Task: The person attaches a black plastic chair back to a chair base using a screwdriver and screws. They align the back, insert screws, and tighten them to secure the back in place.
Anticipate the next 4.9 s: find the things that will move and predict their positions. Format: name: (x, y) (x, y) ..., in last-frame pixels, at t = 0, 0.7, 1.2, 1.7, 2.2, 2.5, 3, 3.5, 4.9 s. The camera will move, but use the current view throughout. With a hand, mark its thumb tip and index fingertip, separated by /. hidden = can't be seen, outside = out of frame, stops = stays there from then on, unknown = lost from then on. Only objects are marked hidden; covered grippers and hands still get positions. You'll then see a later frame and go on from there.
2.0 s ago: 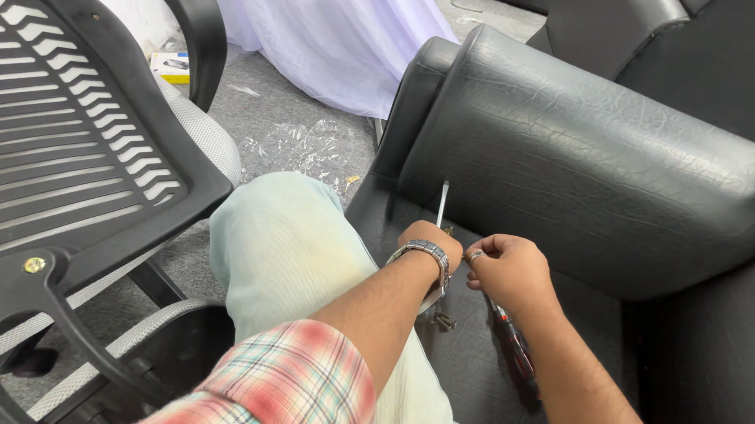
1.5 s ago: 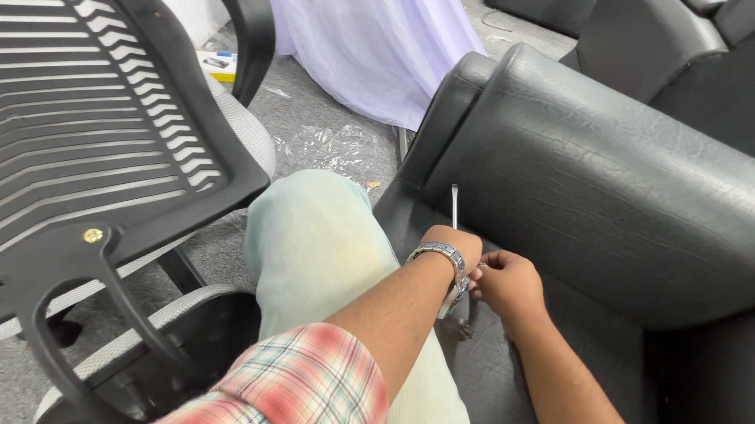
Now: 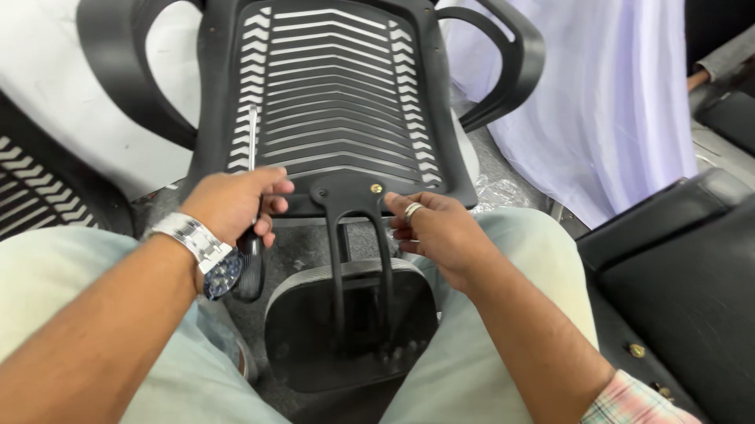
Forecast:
black-handled screwdriver: (251, 212) (306, 247) (308, 246) (275, 218) (346, 178) (428, 174) (468, 129) (421, 135) (418, 150)
black headrest with forked bracket: (357, 304) (350, 306) (353, 306) (346, 299) (352, 301) (352, 301) (351, 298) (345, 296) (353, 296)
left hand: (284, 172)/(290, 196) (342, 191)/(348, 224) (344, 193)/(342, 218) (307, 177)/(300, 209) (340, 146)/(365, 172) (368, 155)/(380, 203) (336, 194)/(312, 243) (339, 174)/(349, 197) (345, 174)/(357, 195)
right hand: (391, 195)/(386, 214) (364, 211)/(351, 232) (363, 210)/(351, 234) (365, 201)/(383, 197) (382, 203)/(377, 189) (474, 157)/(455, 173) (504, 87)/(498, 97) (418, 94)/(454, 102) (418, 98)/(468, 129)

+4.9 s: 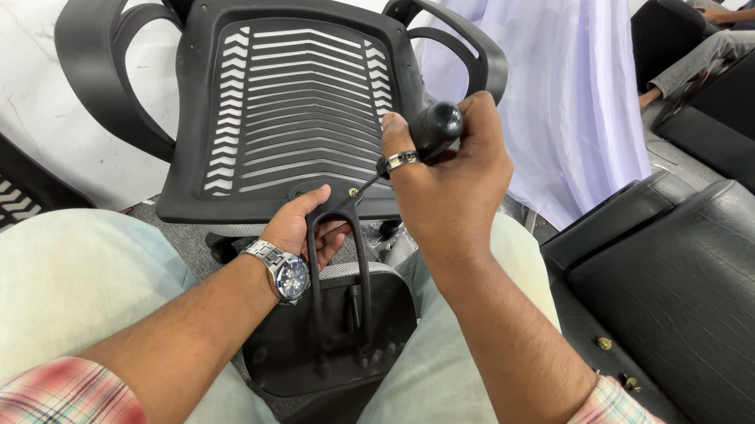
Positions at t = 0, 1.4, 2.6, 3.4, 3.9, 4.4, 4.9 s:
black-handled screwdriver: (395, 160) (391, 155) (381, 131) (400, 138) (381, 140) (374, 132) (377, 127)
right hand: (393, 113)/(440, 139) (371, 123)/(421, 142) (388, 93)/(397, 31) (394, 123)/(428, 62) (358, 140)/(381, 75) (343, 132)/(366, 63) (346, 129)/(376, 47)

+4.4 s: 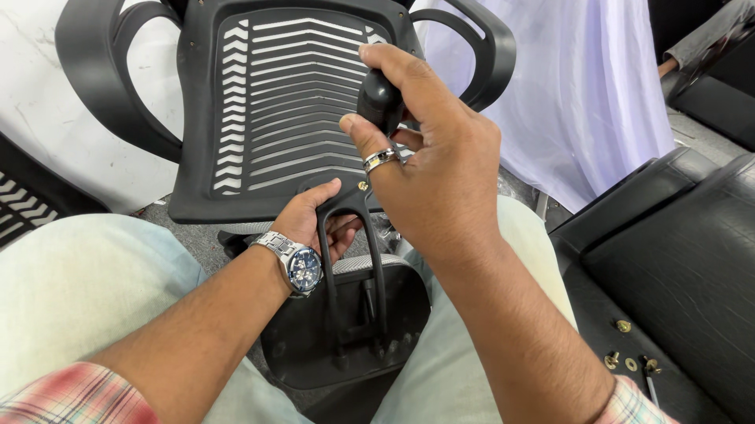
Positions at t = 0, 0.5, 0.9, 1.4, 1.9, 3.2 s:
black-handled screwdriver: (375, 120) (378, 115) (396, 126) (412, 124) (396, 128) (388, 142)
right hand: (343, 122)/(364, 49) (347, 119)/(374, 31) (382, 99)/(420, 13) (416, 91)/(455, 29) (391, 98)/(424, 30) (373, 116)/(409, 75)

